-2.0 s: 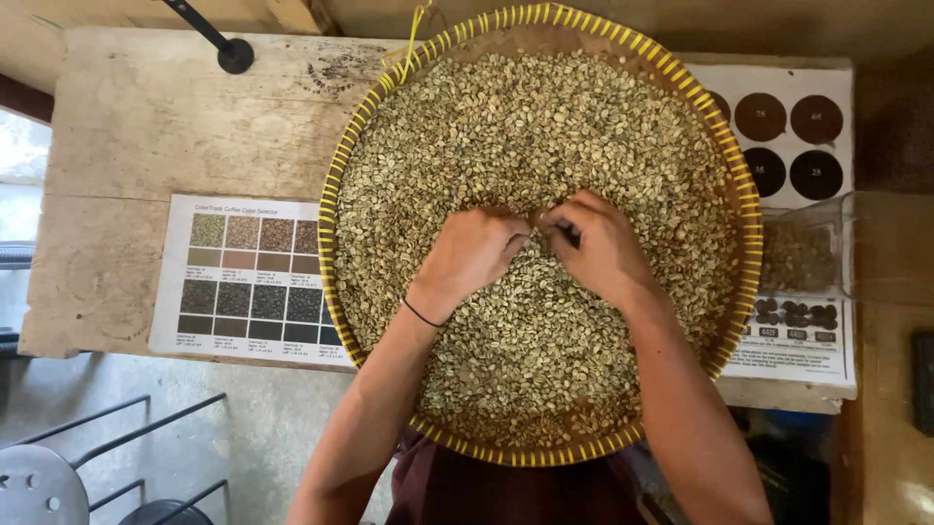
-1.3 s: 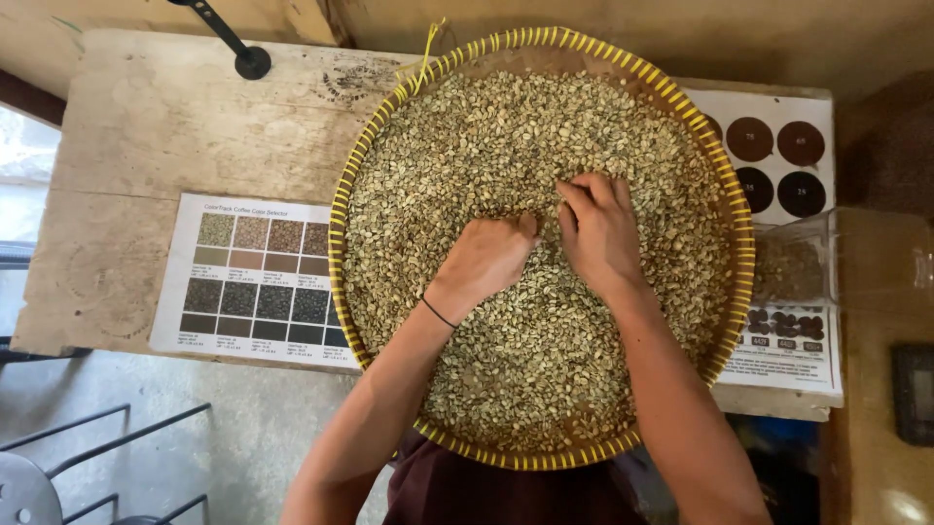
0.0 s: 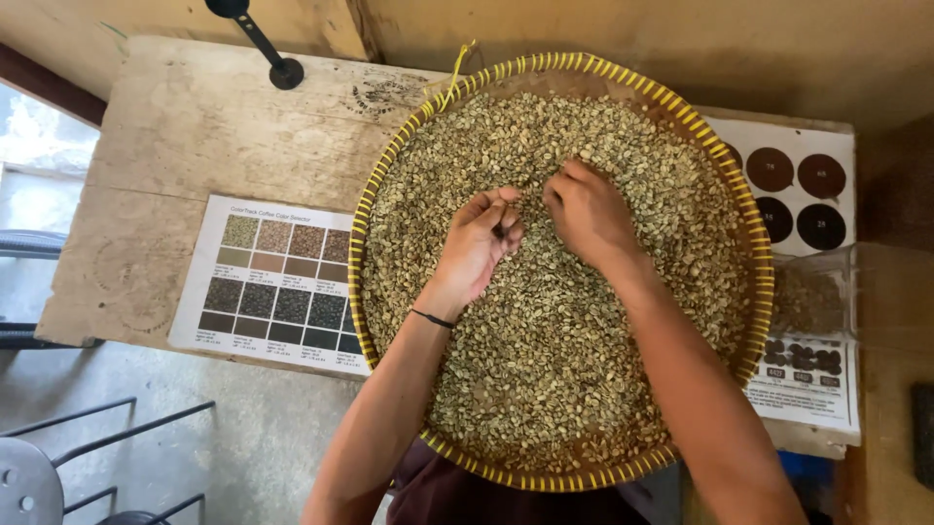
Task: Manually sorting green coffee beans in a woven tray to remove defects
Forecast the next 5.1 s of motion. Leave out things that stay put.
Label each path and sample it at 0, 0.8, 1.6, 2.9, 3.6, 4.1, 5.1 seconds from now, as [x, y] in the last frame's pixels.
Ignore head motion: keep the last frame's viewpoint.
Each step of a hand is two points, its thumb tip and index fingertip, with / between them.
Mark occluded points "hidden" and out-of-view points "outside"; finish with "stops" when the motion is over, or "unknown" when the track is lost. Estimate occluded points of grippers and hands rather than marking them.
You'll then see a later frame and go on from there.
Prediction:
handful of defective coffee beans: [501, 229] [532, 257] hidden hidden [548, 233] hidden hidden
left hand: [501, 204]/[514, 195] [529, 218]/[557, 243] [472, 182]/[500, 199] [535, 182]/[551, 192] [554, 200]/[565, 225] [535, 226]/[528, 239] [523, 224]/[522, 226]
right hand: [546, 205]/[550, 203] [546, 261]/[553, 262] [551, 254]/[538, 258] [585, 202]/[578, 194] [583, 222]/[573, 222] [583, 242]/[582, 236] [556, 253]/[549, 251]

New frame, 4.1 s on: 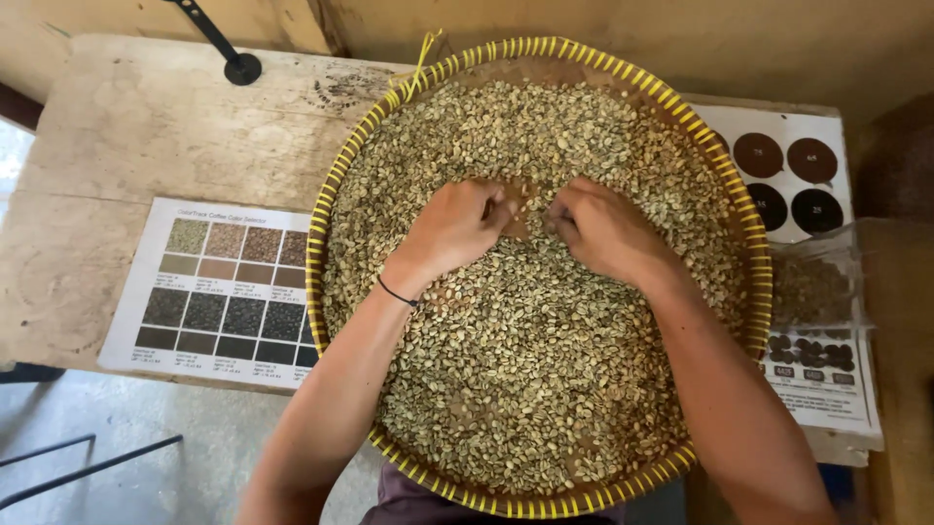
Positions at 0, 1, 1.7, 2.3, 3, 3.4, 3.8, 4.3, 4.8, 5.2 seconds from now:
handful of defective coffee beans: hidden hidden [489, 233] [504, 239] [522, 245] [522, 248] [523, 251] [521, 248] stops
left hand: [508, 214]/[502, 231] [495, 213]/[496, 217] [507, 245]/[514, 240] [500, 185]/[506, 206] [540, 249]/[543, 253] [524, 207]/[527, 217] [536, 208]/[553, 238] [548, 264]/[545, 268] [538, 243]/[543, 247] [529, 215]/[544, 233]
right hand: [563, 234]/[562, 228] [533, 245]/[526, 244] [596, 215]/[582, 218] [561, 258]/[552, 255] [603, 258]/[590, 258] [592, 262]/[580, 253] [560, 231]/[544, 231] [565, 260]/[564, 255] [583, 224]/[584, 226] [560, 226]/[548, 231]

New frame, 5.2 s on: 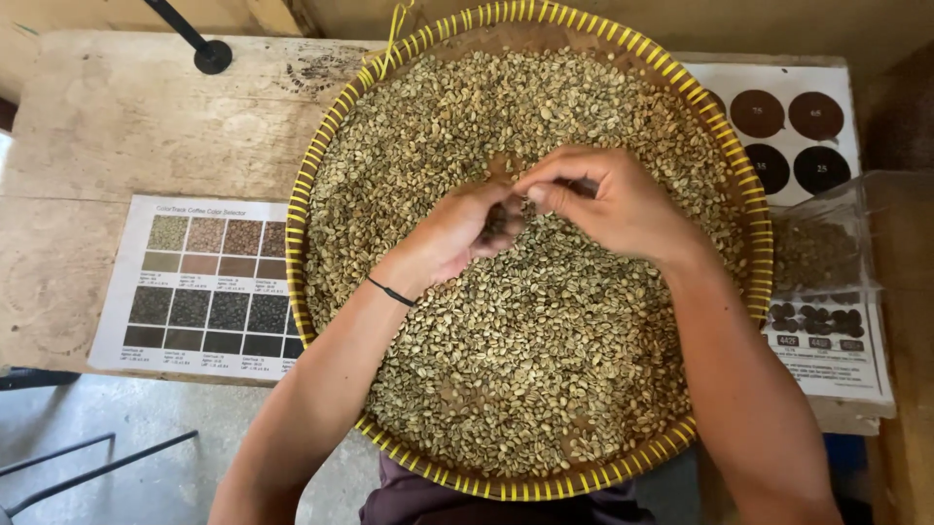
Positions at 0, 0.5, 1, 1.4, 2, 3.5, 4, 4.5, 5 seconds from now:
handful of defective coffee beans: [496, 220] hidden hidden hidden hidden hidden hidden [419, 201] [432, 206]
left hand: [510, 187]/[526, 206] [479, 153]/[475, 202] [431, 138]/[438, 166] [432, 170]/[435, 167] [538, 208]/[533, 201] [504, 242]/[514, 238] [492, 228]/[495, 227] [446, 173]/[446, 173] [434, 176]/[455, 175]
right hand: [538, 195]/[526, 202] [539, 212]/[523, 199] [516, 221]/[506, 204] [520, 211]/[506, 206] [582, 149]/[560, 148] [561, 191]/[549, 184] [529, 360]/[509, 368] [551, 185]/[539, 169] [474, 270]/[461, 268]

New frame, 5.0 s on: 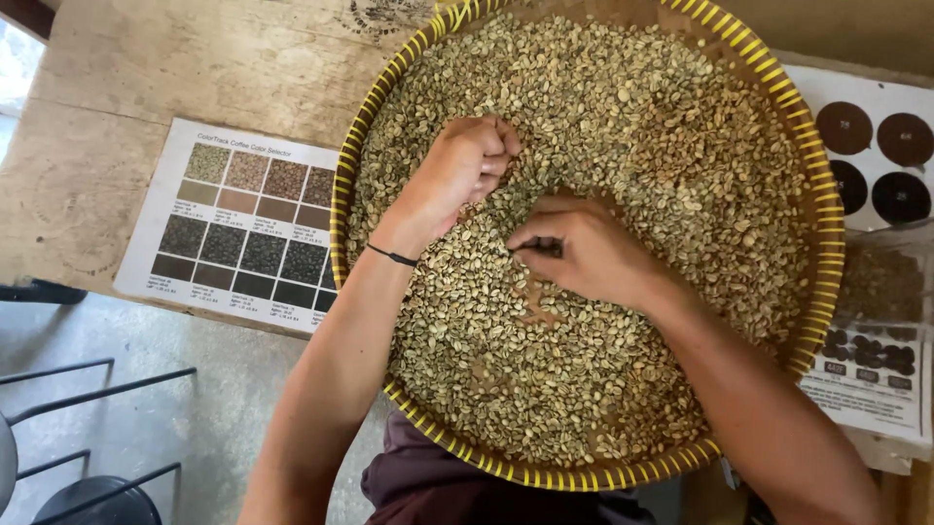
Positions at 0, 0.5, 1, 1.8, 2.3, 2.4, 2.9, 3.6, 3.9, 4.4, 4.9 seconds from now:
handful of defective coffee beans: [496, 177] [510, 185] [523, 192] [519, 196] [517, 198] [518, 199] [510, 157] [605, 208] [602, 202] [794, 179] outside
left hand: [501, 146]/[522, 148] [509, 146]/[528, 170] [547, 216]/[553, 211] [525, 188]/[538, 184] [536, 208]/[541, 195] [536, 209]/[541, 195] [536, 165]/[544, 161] [629, 194]/[632, 183] [630, 204]/[659, 168] [627, 213]/[641, 151] [635, 238]/[620, 157]
right hand: [530, 251]/[517, 247] [516, 261]/[514, 254] [625, 196]/[623, 189] [575, 192]/[566, 180] [573, 195]/[571, 190] [591, 179]/[581, 179] [638, 145]/[622, 136] [587, 164]/[550, 168] [611, 146]/[573, 162] [833, 81]/[829, 154] outside

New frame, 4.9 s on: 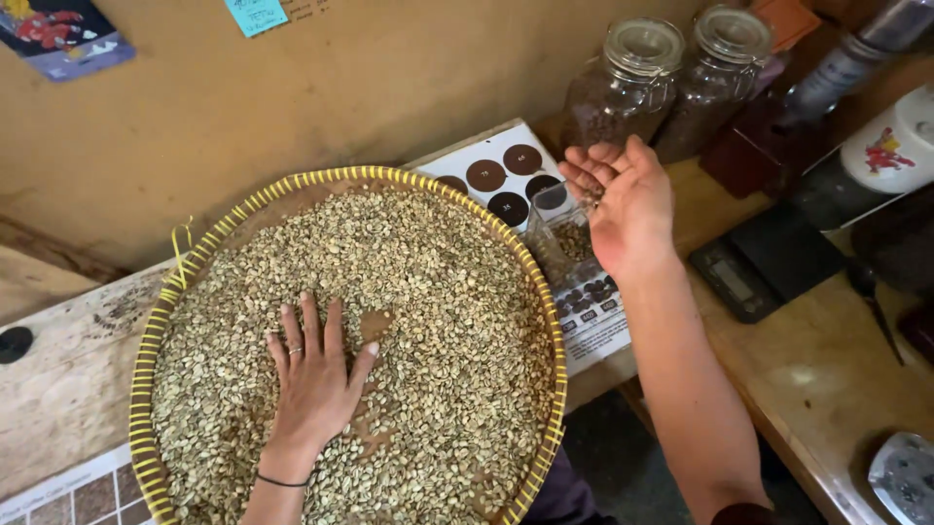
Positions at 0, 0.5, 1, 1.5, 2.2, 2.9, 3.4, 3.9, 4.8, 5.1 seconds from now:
left hand: [373, 343]/[333, 297] [371, 348]/[335, 307] [270, 332]/[234, 311] [248, 331]/[237, 311] [306, 347]/[273, 308] [304, 339]/[277, 307] [275, 342]/[271, 312] [255, 333]/[261, 311] [331, 345]/[339, 328] [343, 319]/[353, 309]
right hand: [633, 144]/[599, 154] [552, 192]/[539, 188] [340, 359]/[345, 292] [267, 474]/[271, 418] [378, 318]/[343, 328] [430, 346]/[453, 300] [314, 384]/[337, 314] [271, 398]/[280, 347] [384, 298]/[379, 282] [389, 291]/[380, 281]

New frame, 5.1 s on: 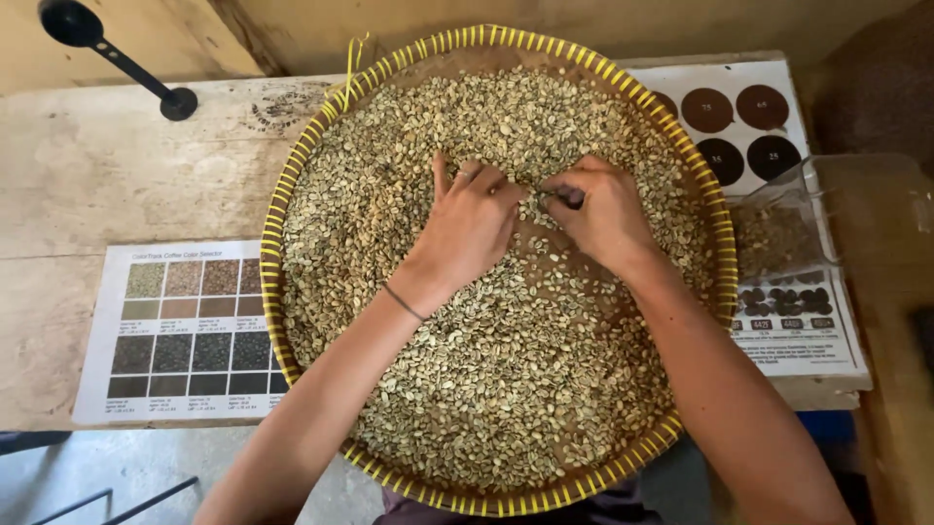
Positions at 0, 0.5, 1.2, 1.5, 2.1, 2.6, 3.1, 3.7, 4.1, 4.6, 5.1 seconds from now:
handful of defective coffee beans: hidden hidden hidden [427, 178] [449, 200] hidden hidden hidden [470, 225] [467, 224] hidden
left hand: [505, 215]/[515, 208] [525, 211]/[527, 203] [482, 189]/[482, 197] [450, 170]/[451, 187] [468, 188]/[479, 190] [447, 181]/[472, 190] [452, 180]/[472, 201] [445, 165]/[466, 201] [468, 174]/[493, 223] [458, 168]/[490, 221] [385, 151]/[420, 188]
right hand: [551, 204]/[546, 189] [548, 218]/[558, 209] [550, 213]/[548, 201] [539, 213]/[537, 200] [529, 234]/[536, 222] [503, 216]/[492, 210] [501, 239]/[494, 233] [505, 265]/[503, 267] [501, 228]/[502, 225] [488, 214]/[486, 214] [458, 290]/[429, 290]

